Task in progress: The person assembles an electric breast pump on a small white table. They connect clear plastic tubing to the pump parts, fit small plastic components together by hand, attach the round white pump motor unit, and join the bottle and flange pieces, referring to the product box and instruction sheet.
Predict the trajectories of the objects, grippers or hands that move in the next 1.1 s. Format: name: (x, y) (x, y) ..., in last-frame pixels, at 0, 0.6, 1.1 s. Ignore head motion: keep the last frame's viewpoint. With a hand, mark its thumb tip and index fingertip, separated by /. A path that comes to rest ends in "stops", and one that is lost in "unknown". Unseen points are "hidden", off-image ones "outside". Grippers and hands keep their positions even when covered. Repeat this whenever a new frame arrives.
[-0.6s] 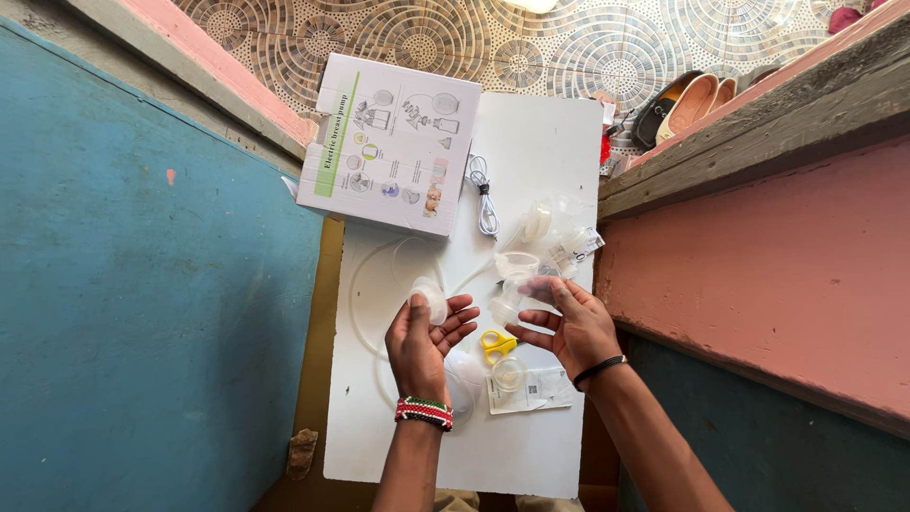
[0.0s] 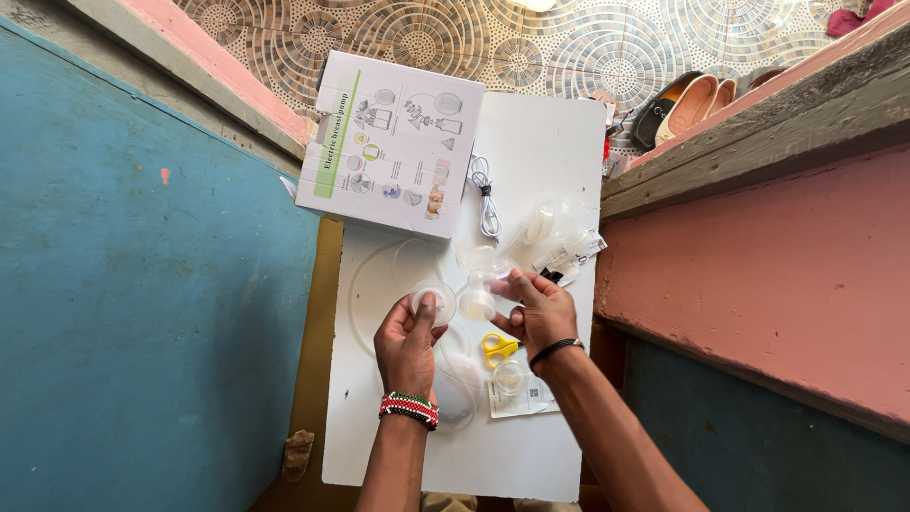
round translucent pump cap: (432, 302) (409, 298) (426, 301)
clear plastic breast flange body: (483, 282) (471, 286) (461, 286)
left hand: (429, 294)/(434, 294) (407, 292)/(405, 289) (420, 295)/(424, 290)
right hand: (516, 271)/(508, 278) (499, 277)/(496, 281) (488, 283)/(479, 270)

